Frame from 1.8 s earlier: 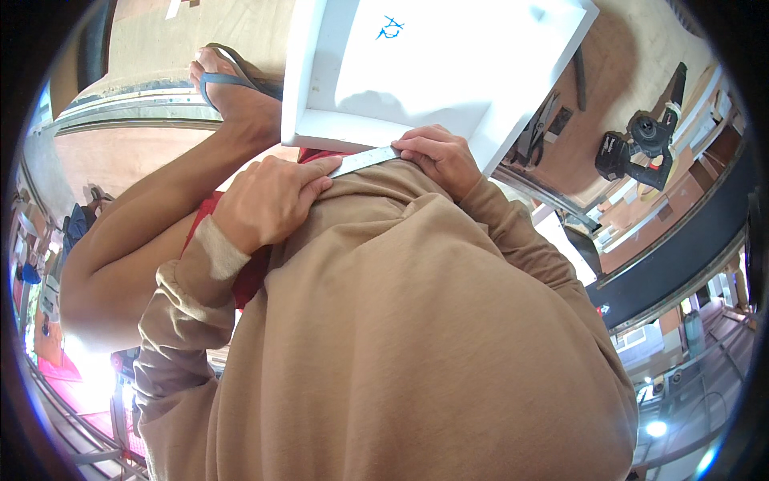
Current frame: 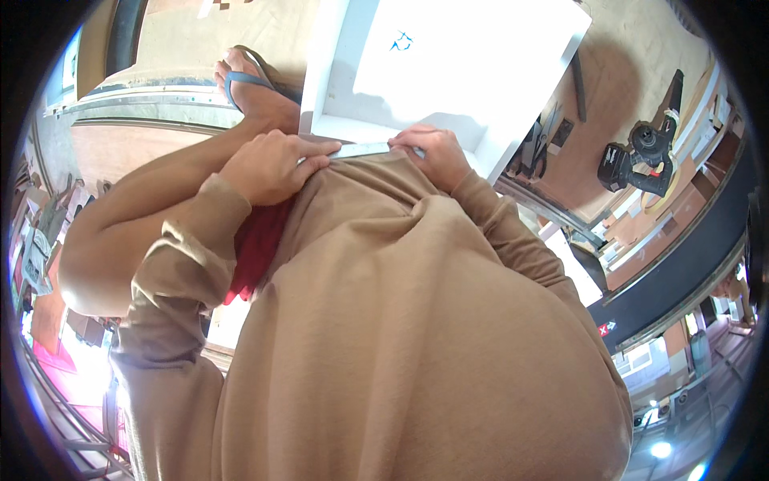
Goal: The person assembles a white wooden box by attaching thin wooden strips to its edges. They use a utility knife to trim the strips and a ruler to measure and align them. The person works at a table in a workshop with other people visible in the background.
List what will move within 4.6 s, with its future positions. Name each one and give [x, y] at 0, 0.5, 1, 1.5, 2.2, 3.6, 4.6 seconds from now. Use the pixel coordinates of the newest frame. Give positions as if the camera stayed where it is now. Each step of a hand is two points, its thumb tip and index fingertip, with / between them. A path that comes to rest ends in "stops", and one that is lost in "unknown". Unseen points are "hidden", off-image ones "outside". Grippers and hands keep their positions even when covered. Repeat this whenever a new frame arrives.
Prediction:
white wooden box: [435, 70] [436, 66] [435, 65] [434, 64] [435, 62] [438, 51] [435, 52]
long flat metal file: [361, 150] [371, 114] [357, 90] [355, 150] [342, 143] [316, 138] [313, 146]
left hand: [324, 155]/[333, 148] [316, 133]/[325, 118] [281, 134]/[292, 114] [309, 174]/[318, 158] [305, 156]/[313, 148] [287, 159]/[296, 145] [290, 177]/[294, 161]
right hand: [397, 147]/[394, 144] [410, 118]/[408, 110] [389, 139]/[373, 137] [392, 139]/[388, 132] [372, 142]/[367, 138] [339, 135]/[340, 134] [336, 144]/[335, 129]

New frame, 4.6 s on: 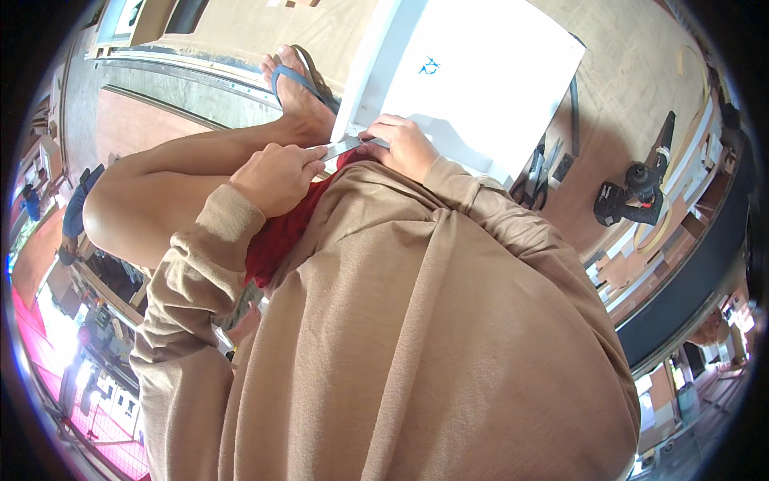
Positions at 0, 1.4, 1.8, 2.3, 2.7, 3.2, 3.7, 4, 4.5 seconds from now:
long flat metal file: [342, 147] [321, 73] [302, 92] [299, 91] [299, 89] [299, 91] [293, 98] [294, 94] [289, 78]
black and yellow utility knife: [533, 174] [436, 161] [359, 149] [355, 135] [357, 131] [349, 140] [410, 102] [369, 83] [388, 82]
left hand: [319, 164]/[324, 155] [340, 130]/[329, 127] [343, 132]/[333, 131] [350, 132]/[336, 133] [351, 132]/[336, 130] [349, 125]/[334, 125] [343, 133]/[330, 132] stops
right hand: [361, 152]/[363, 138] [444, 178]/[444, 174] [372, 155]/[364, 142] [353, 126]/[359, 132] [356, 125]/[364, 139] [351, 132]/[363, 149] [388, 124]/[404, 112] [349, 120]/[372, 106] [357, 107]/[367, 102]

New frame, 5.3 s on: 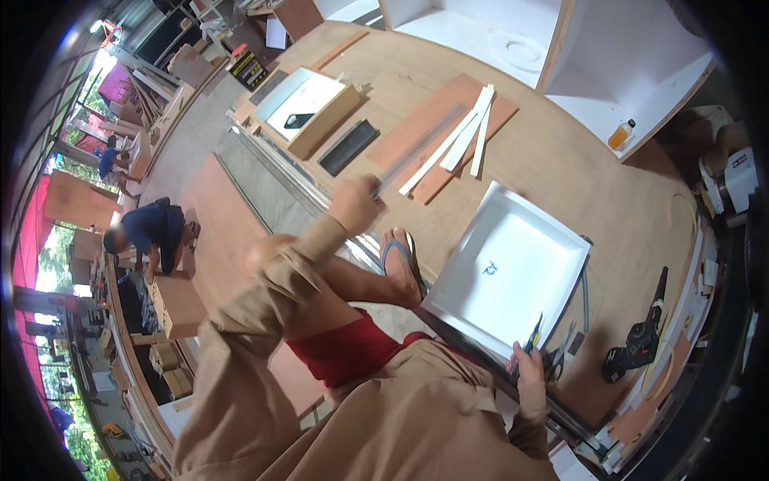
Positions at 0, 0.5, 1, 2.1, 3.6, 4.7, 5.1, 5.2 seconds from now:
white wooden box: [511, 272] [511, 272] [511, 272] [499, 292] [496, 282] [498, 285] [492, 283] [491, 281]
long flat metal file: [416, 149] [203, 47] hidden [171, 377] [390, 249] [392, 250] [375, 261] [374, 258]
black and yellow utility knife: [530, 344] [539, 352] [566, 342] [416, 286] [458, 289] [447, 284] [441, 293] [446, 292]
left hand: [377, 202]/[367, 192] [224, 71]/[219, 89] [209, 258]/[213, 266] [243, 402]/[239, 421] [401, 306]/[393, 303] [417, 295]/[402, 298] [411, 301]/[398, 305] [412, 302]/[398, 306]
right hand: [514, 342]/[516, 347] [523, 352]/[523, 356] [550, 352]/[558, 350] [414, 301]/[431, 287] [433, 300]/[446, 294] [432, 303]/[440, 296] [429, 311]/[445, 306] [429, 311]/[446, 307]

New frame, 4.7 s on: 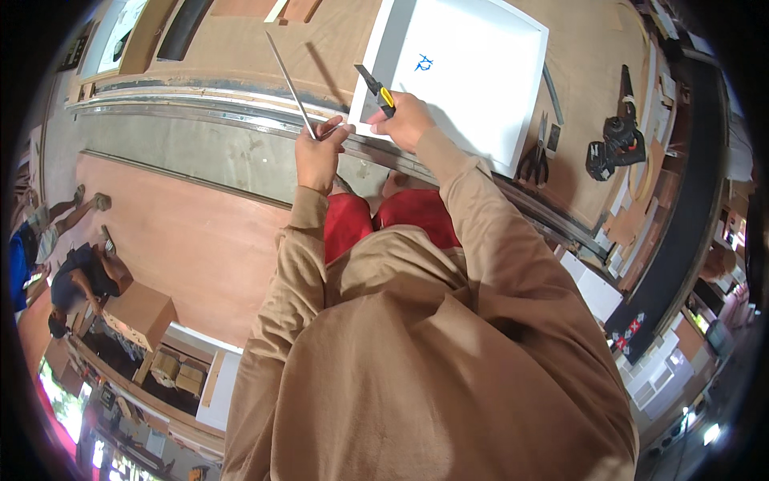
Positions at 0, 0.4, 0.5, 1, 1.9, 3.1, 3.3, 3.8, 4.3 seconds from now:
white wooden box: [454, 78] [445, 88] [446, 90] [435, 97] [421, 97] [431, 74] [444, 69] [426, 69] [441, 68]
long flat metal file: [292, 87] [276, 111] [273, 109] [256, 130] [240, 124] [395, 50] [423, 45] [437, 48] [450, 55]
black and yellow utility knife: [382, 96] [379, 109] [385, 107] [384, 110] [540, 157] [543, 133] stops
left hand: [346, 126]/[328, 137] [342, 135]/[327, 147] [343, 137]/[328, 148] [352, 136]/[332, 147] [332, 131]/[315, 145] [405, 96]/[399, 83] [469, 95]/[478, 91] [527, 168]/[524, 164] [531, 159]/[530, 157]
right hand: [371, 128]/[378, 116] [371, 138]/[389, 126] [372, 139]/[391, 126] [369, 138]/[392, 125] [523, 163]/[539, 151] [504, 178]/[505, 179] [504, 176]/[506, 179] [523, 183]/[529, 188] [552, 141]/[556, 141]

